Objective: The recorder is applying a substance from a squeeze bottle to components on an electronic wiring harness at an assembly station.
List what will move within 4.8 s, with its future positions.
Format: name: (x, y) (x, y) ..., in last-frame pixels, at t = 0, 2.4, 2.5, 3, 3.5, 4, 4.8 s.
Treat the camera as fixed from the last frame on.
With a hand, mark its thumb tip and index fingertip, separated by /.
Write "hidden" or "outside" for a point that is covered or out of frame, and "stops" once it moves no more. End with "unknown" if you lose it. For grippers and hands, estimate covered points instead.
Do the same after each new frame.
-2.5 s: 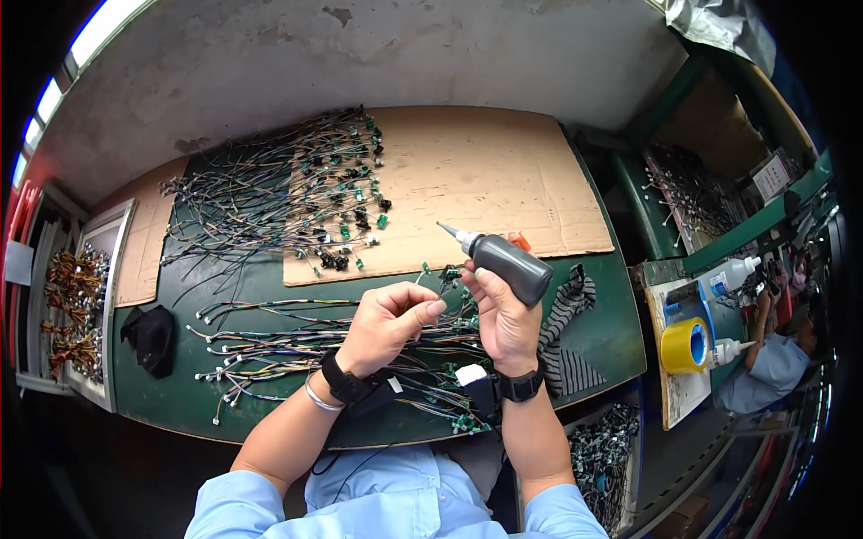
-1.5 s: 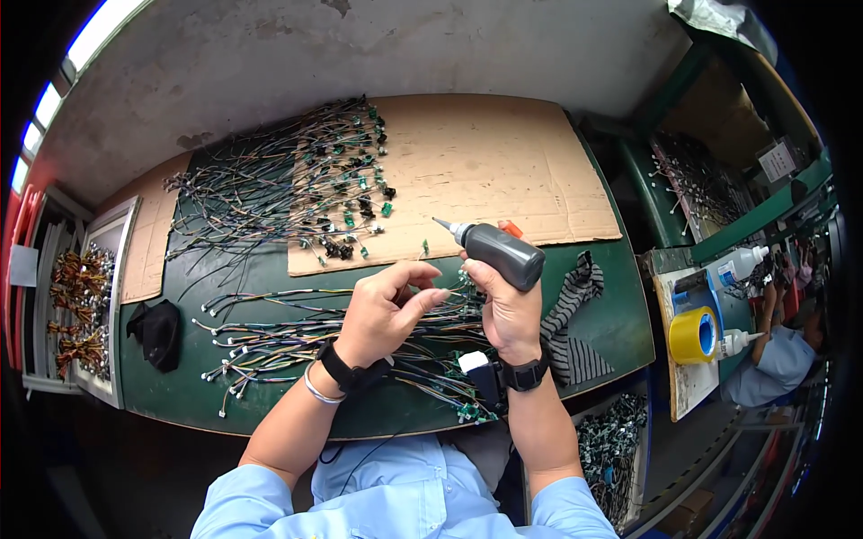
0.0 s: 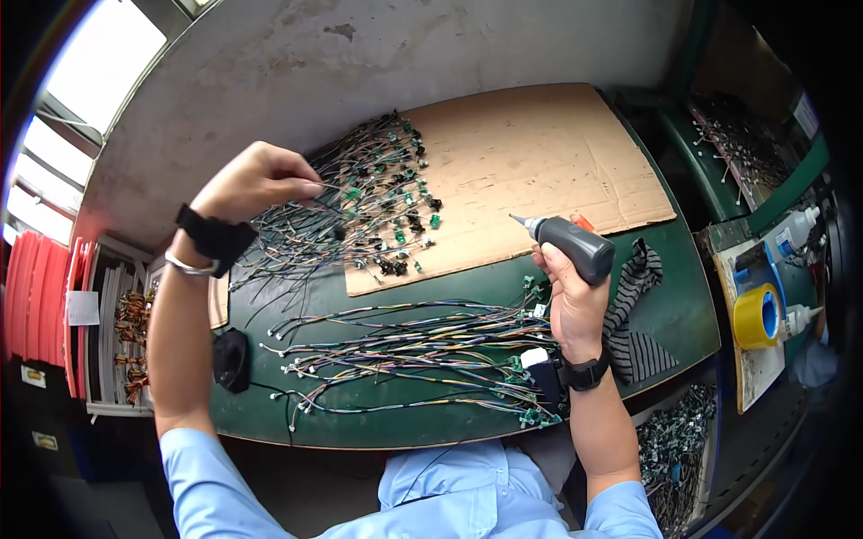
dark squeeze bottle with nozzle: (573, 247) hidden (568, 246) (654, 234) (642, 246) (575, 236) (563, 252)
wiring harness with small green circuit boards: (324, 193) (379, 223) (377, 225) hidden hidden hidden hidden
wiring harness with small green circuit boards: hidden hidden hidden (495, 346) (493, 288) (514, 292) (506, 297)
left hand: (312, 187)/(313, 188) (389, 236)/(391, 219) (371, 239)/(374, 219) (495, 364)/(495, 344) (490, 286)/(495, 284) (510, 301)/(509, 283) (509, 297)/(507, 281)

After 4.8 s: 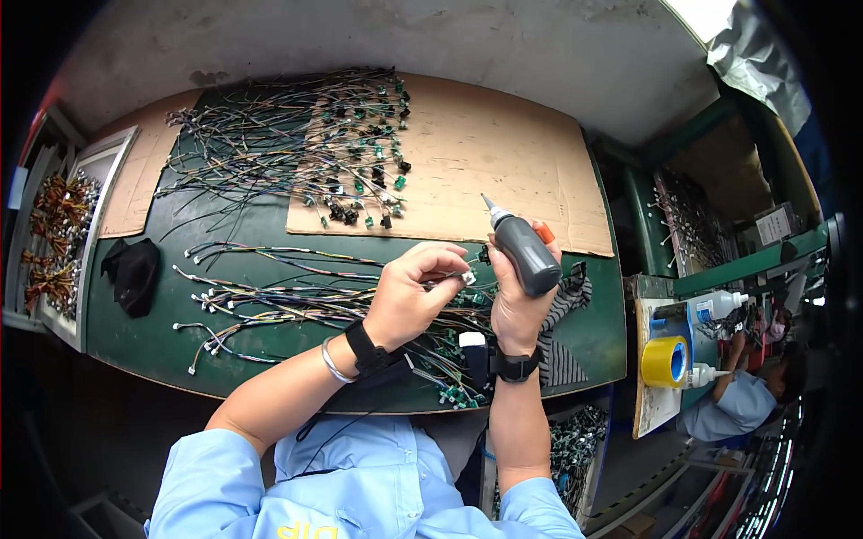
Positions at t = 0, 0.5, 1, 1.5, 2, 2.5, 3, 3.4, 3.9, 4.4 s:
dark squeeze bottle with nozzle: (523, 252) (524, 254) (512, 255) (519, 256) (520, 256) (552, 287) stops
wiring harness with small green circuit boards: (458, 276) (460, 266) (457, 266) (469, 285) (471, 287) (446, 260) stops
left hand: (462, 277)/(464, 262) (451, 268)/(450, 263) (457, 267)/(455, 260) (460, 281)/(459, 277) (468, 292)/(465, 292) (443, 260)/(445, 262) stops
right hand: (494, 253)/(532, 225) (493, 254)/(535, 224) (478, 257)/(521, 227) (485, 257)/(530, 228) (484, 259)/(529, 229) (560, 287)/(564, 253) (560, 284)/(549, 255) (561, 285)/(551, 255) (567, 286)/(551, 255) (573, 285)/(551, 255)

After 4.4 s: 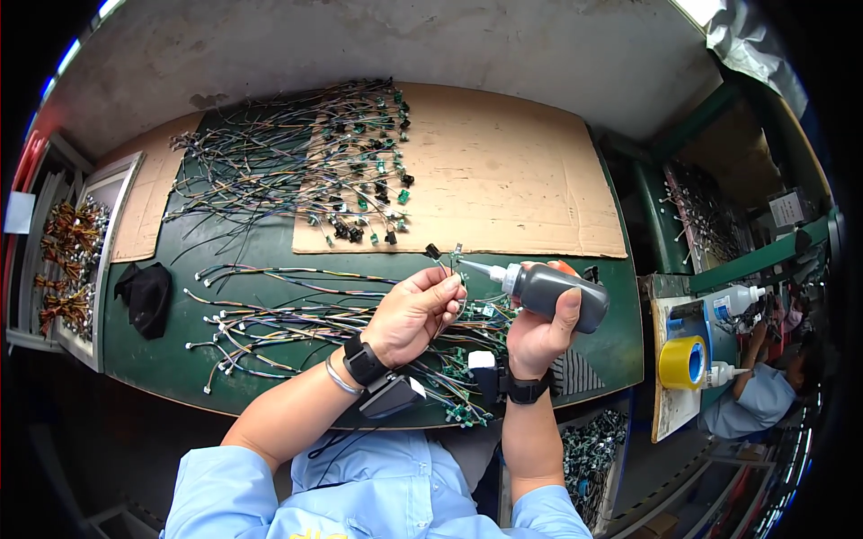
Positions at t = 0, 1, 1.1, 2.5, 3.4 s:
dark squeeze bottle with nozzle: (556, 294) (557, 296) (557, 296) (554, 296) (523, 265)
wiring harness with small green circuit boards: (453, 274) (451, 272) (451, 272) (448, 274) (471, 302)
left hand: (451, 277)/(455, 278) (448, 276)/(454, 278) (448, 276)/(454, 279) (445, 276)/(449, 282) (461, 304)/(466, 312)
right hand: (582, 295)/(559, 263) (582, 297)/(563, 264) (581, 297)/(564, 264) (575, 296)/(559, 265) (513, 272)/(534, 233)

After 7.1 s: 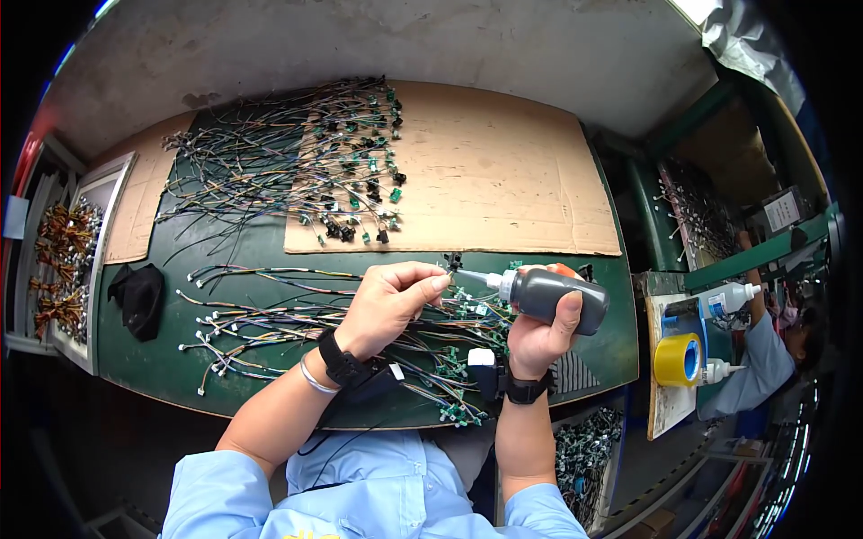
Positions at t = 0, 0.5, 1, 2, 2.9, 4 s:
dark squeeze bottle with nozzle: hidden (555, 299) (554, 299) (511, 269) (531, 271) (519, 273)
wiring harness with small green circuit boards: (446, 278) (447, 278) (448, 279) (403, 252) (446, 279) (448, 286)
left hand: (442, 281)/(448, 279) (443, 282)/(448, 279) (442, 281)/(447, 279) (395, 245)/(407, 255) (445, 276)/(460, 279) (465, 296)/(469, 295)

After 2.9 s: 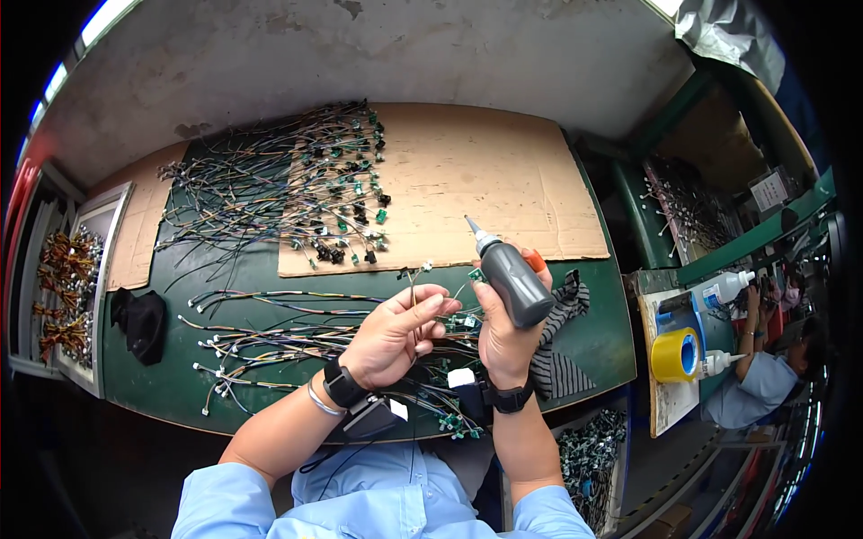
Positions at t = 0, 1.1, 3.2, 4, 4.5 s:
dark squeeze bottle with nozzle: (514, 280) (503, 283) (530, 310) stops
wiring harness with small green circuit boards: (431, 294) (434, 300) hidden (413, 287) hidden
left hand: (430, 291)/(445, 292) (450, 308)/(455, 307) unknown
right hand: (479, 288)/(523, 252) (469, 289)/(511, 253) (549, 323)/(532, 272) stops

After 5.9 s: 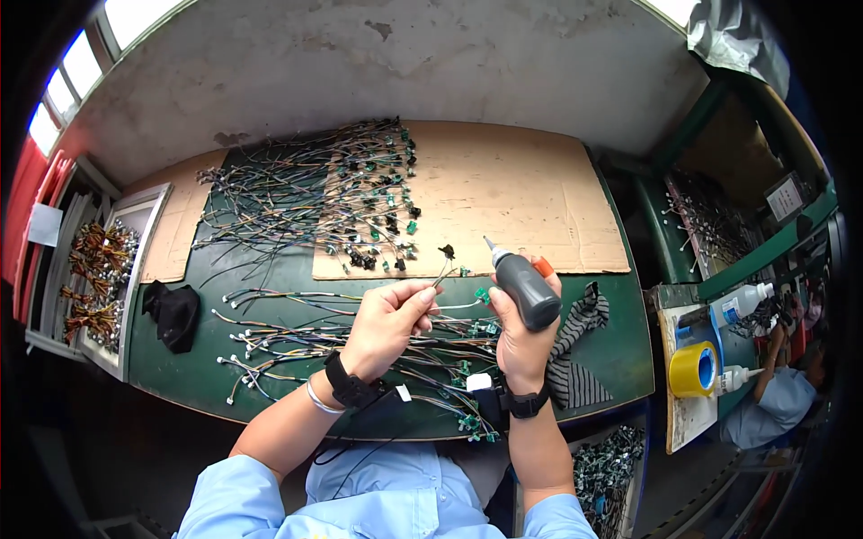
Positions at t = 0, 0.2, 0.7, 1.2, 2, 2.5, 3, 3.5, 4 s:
dark squeeze bottle with nozzle: (525, 288) (526, 293) (534, 291) (537, 303) (538, 303) (539, 302) (566, 284) (586, 280) (578, 275)
wiring harness with small green circuit boards: (438, 288) (389, 268) (168, 68) (399, 127) (394, 132) (393, 123) hidden hidden hidden
wiring harness with small green circuit boards: hidden hidden hidden hidden hidden hidden (451, 355) (470, 335) (446, 285)
left hand: (430, 292)/(443, 289) (382, 273)/(392, 272) (171, 67)/(168, 74) (400, 121)/(398, 123) (390, 132)/(392, 125) (385, 124)/(388, 117) (442, 367)/(442, 352) (464, 334)/(454, 334) (438, 278)/(442, 288)
right hand: (496, 293)/(531, 260) (496, 296)/(533, 265) (507, 289)/(547, 267) (509, 300)/(551, 277) unknown

